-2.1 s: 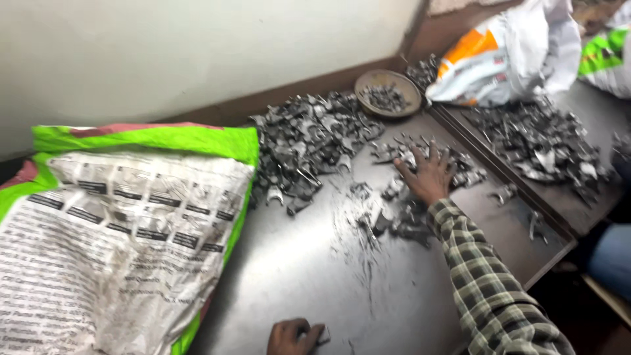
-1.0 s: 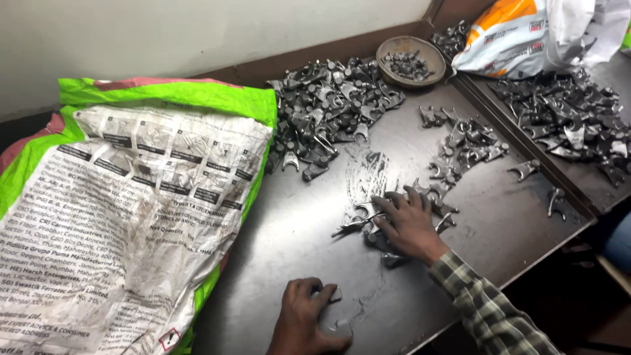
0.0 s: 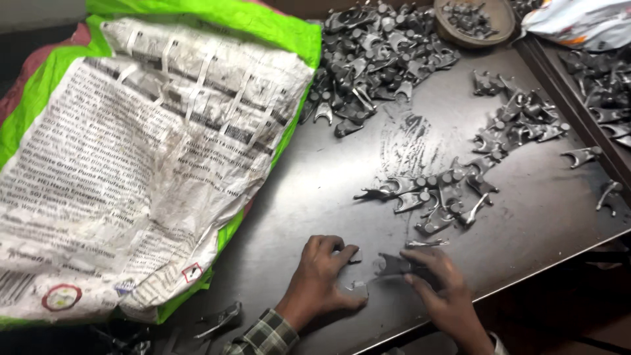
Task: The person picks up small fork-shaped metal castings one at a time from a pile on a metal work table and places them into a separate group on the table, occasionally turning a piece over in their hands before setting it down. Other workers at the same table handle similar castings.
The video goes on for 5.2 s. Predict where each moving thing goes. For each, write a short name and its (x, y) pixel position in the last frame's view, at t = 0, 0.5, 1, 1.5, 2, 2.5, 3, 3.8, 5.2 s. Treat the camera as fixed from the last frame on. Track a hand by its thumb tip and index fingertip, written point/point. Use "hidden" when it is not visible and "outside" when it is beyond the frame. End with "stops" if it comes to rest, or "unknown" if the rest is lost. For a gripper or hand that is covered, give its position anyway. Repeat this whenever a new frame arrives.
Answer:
fork-shaped metal casting: (394, 264) (383, 275) (421, 279) hidden hidden hidden hidden hidden hidden
fork-shaped metal casting: (427, 243) (427, 243) (427, 243) (428, 250) (382, 273) (372, 274) (452, 265) hidden hidden
fork-shaped metal casting: (435, 220) (435, 220) (435, 220) (435, 220) (435, 220) (435, 220) (435, 220) (399, 268) hidden
fork-shaped metal casting: (476, 208) (476, 208) (476, 208) (476, 208) (476, 208) (476, 208) (476, 208) (476, 208) (474, 226)
right hand: (408, 277)/(407, 252) (391, 287)/(389, 264) (418, 276)/(412, 259) (418, 262)/(416, 242) (395, 285)/(393, 264) (383, 287)/(377, 262) (446, 266)/(446, 252) (405, 278)/(404, 257) (467, 238)/(478, 227)

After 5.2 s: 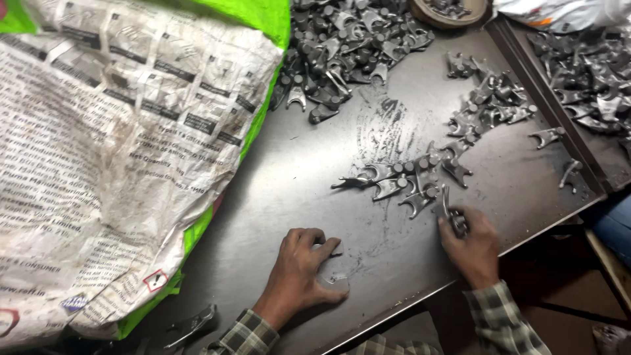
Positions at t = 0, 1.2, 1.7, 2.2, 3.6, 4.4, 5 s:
flat metal gauge plate: (331, 266) (326, 266) (311, 260) (324, 266) (330, 264) stops
fork-shaped metal casting: (449, 209) (348, 266) hidden hidden hidden hidden hidden
fork-shaped metal casting: (419, 201) (419, 201) (419, 201) (419, 201) (399, 238) hidden hidden
fork-shaped metal casting: hidden hidden hidden hidden (413, 190) (377, 255) (409, 245)
left hand: (342, 295)/(334, 244) (332, 297)/(328, 242) (318, 272)/(318, 235) (332, 293)/(328, 239) (336, 293)/(331, 241) (342, 293)/(335, 241) (342, 290)/(335, 240)
right hand: (442, 221)/(452, 209) (371, 277)/(359, 263) (538, 130)/(567, 92) (425, 207)/(426, 188) (407, 228)/(399, 215) (388, 265)/(385, 243) (405, 256)/(397, 237)

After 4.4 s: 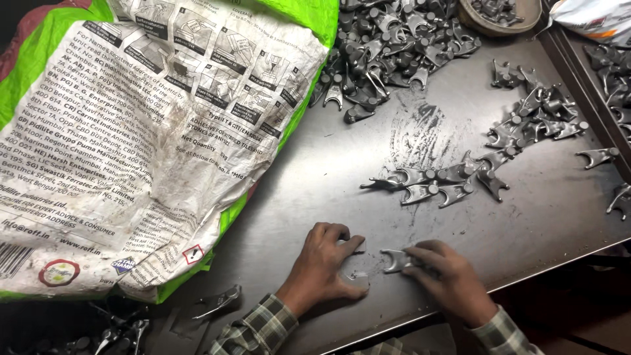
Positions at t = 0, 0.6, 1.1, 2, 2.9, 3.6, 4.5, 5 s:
flat metal gauge plate: (354, 263) (355, 263) (354, 263) (356, 263) (353, 263) (352, 264) (324, 250) (339, 264)
fork-shaped metal casting: (399, 260) (433, 254) hidden hidden hidden hidden hidden hidden
fork-shaped metal casting: (418, 193) (418, 193) (417, 200) (373, 263) hidden hidden hidden hidden
fork-shaped metal casting: (411, 177) (411, 177) (411, 177) (411, 177) (417, 197) (373, 264) hidden hidden
left hand: (360, 293)/(358, 241) (360, 290)/(358, 241) (360, 290)/(358, 240) (364, 291)/(361, 239) (360, 289)/(357, 240) (357, 291)/(354, 239) (321, 242)/(337, 232) (345, 293)/(346, 239)
right hand: (409, 271)/(408, 249) (428, 265)/(421, 244) (426, 211)/(429, 189) (391, 275)/(382, 250) (421, 209)/(424, 192) (402, 278)/(381, 258) (551, 177)/(578, 148) (462, 206)/(463, 184)

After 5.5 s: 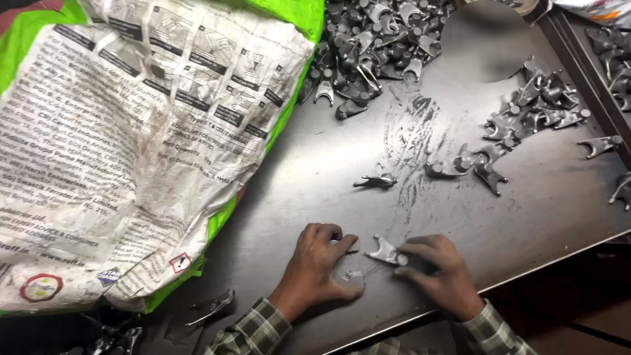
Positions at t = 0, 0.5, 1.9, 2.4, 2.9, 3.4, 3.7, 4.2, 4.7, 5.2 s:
fork-shaped metal casting: (376, 181) (376, 181) (399, 243) (375, 262) (378, 262) (408, 254) hidden hidden hidden hidden
fork-shaped metal casting: (386, 253) (365, 265) hidden hidden hidden hidden hidden hidden hidden hidden
fork-shaped metal casting: (446, 171) (446, 171) (446, 171) (446, 171) (446, 171) (446, 171) (445, 172) (417, 235) (369, 263) (483, 226)
left hand: (355, 291)/(351, 238) (357, 291)/(354, 239) (368, 288)/(363, 236) (365, 288)/(362, 238) (366, 289)/(362, 238) (360, 293)/(358, 240) stops
right hand: (402, 271)/(403, 247) (386, 274)/(381, 255) (413, 255)/(413, 231) (399, 272)/(396, 254) (400, 272)/(396, 249) (416, 265)/(412, 242) (447, 194)/(443, 175) (437, 237)/(440, 218) (392, 274)/(389, 252) (464, 219)/(465, 216)

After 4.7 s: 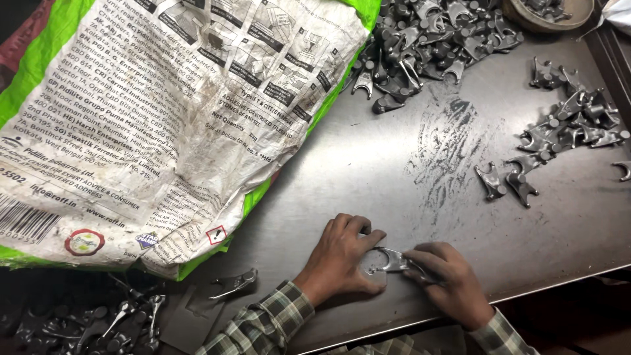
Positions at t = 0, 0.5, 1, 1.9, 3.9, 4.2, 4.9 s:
fork-shaped metal casting: (392, 260) (510, 236) hidden hidden hidden hidden hidden
fork-shaped metal casting: (490, 181) (490, 181) (456, 209) (390, 258) hidden hidden hidden
bunch of metal castings: (567, 128) (567, 128) (567, 128) (567, 128) hidden (475, 177) (483, 176)
left hand: (378, 286)/(379, 236) (374, 286)/(374, 236) (377, 286)/(378, 235) (377, 285)/(380, 234) (385, 302)/(382, 247) (384, 297)/(383, 241) (374, 304)/(376, 246)
right hand: (408, 274)/(407, 252) (486, 228)/(487, 226) (467, 225)/(474, 207) (420, 278)/(402, 248) unknown

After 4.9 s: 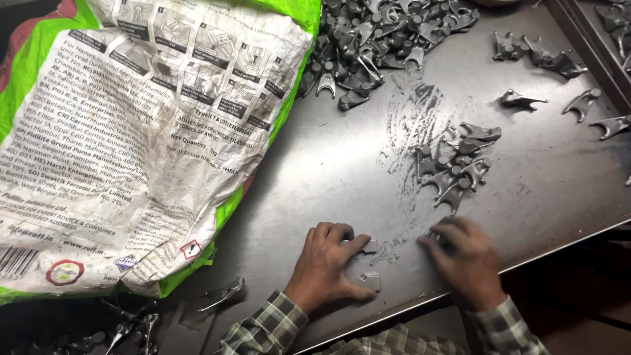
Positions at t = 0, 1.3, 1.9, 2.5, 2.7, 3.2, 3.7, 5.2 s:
fork-shaped metal casting: (437, 238) (381, 263) hidden hidden hidden hidden hidden hidden
fork-shaped metal casting: (452, 194) (452, 194) (446, 207) (394, 257) (396, 260) (439, 250) hidden hidden
fork-shaped metal casting: hidden hidden hidden (440, 185) (440, 185) (440, 185) (438, 184) (477, 212)
right hand: (423, 241)/(435, 229) (394, 276)/(390, 255) (453, 215)/(452, 192) (409, 269)/(406, 247) (409, 273)/(406, 250) (432, 265)/(425, 243) (456, 197)/(448, 173) (448, 219)/(454, 203)

